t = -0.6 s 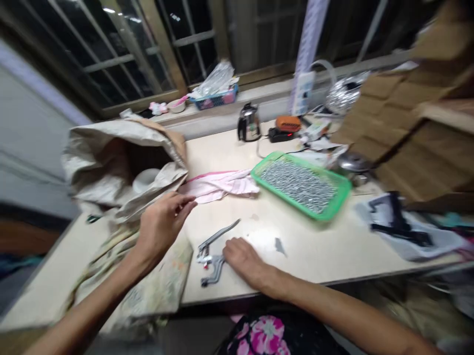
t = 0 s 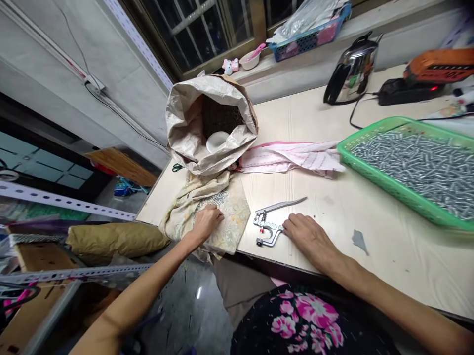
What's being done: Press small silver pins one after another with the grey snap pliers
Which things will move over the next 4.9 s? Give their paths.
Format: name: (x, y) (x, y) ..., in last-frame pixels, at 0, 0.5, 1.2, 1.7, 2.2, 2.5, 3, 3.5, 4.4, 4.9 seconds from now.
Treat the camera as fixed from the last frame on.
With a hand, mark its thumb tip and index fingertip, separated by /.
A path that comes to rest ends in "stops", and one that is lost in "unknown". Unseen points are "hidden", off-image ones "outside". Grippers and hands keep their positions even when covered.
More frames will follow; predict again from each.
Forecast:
grey snap pliers: (273, 225) (272, 226) (274, 227) (273, 229) (273, 229) (272, 230) (273, 231) (275, 231) (294, 224) (277, 224)
small silver pin: hidden (256, 231) (261, 236) (261, 239) (262, 240) (262, 242) (261, 242) (262, 242) hidden hidden
left hand: (221, 217)/(220, 221) (257, 230)/(254, 234) (261, 236)/(259, 239) (269, 242)/(259, 243) (269, 243)/(260, 245) (267, 244)/(259, 246) (266, 244)/(259, 246) (264, 243)/(257, 248) (296, 229)/(292, 223) (270, 223)/(264, 222)
right hand: (288, 228)/(288, 234) (291, 228)/(291, 237) (292, 227)/(291, 236) (290, 229)/(289, 237) (283, 227)/(285, 225) (281, 206)/(280, 209) (280, 223)/(281, 205) (291, 242)/(280, 210) (302, 227)/(305, 224) (302, 234)/(299, 209)

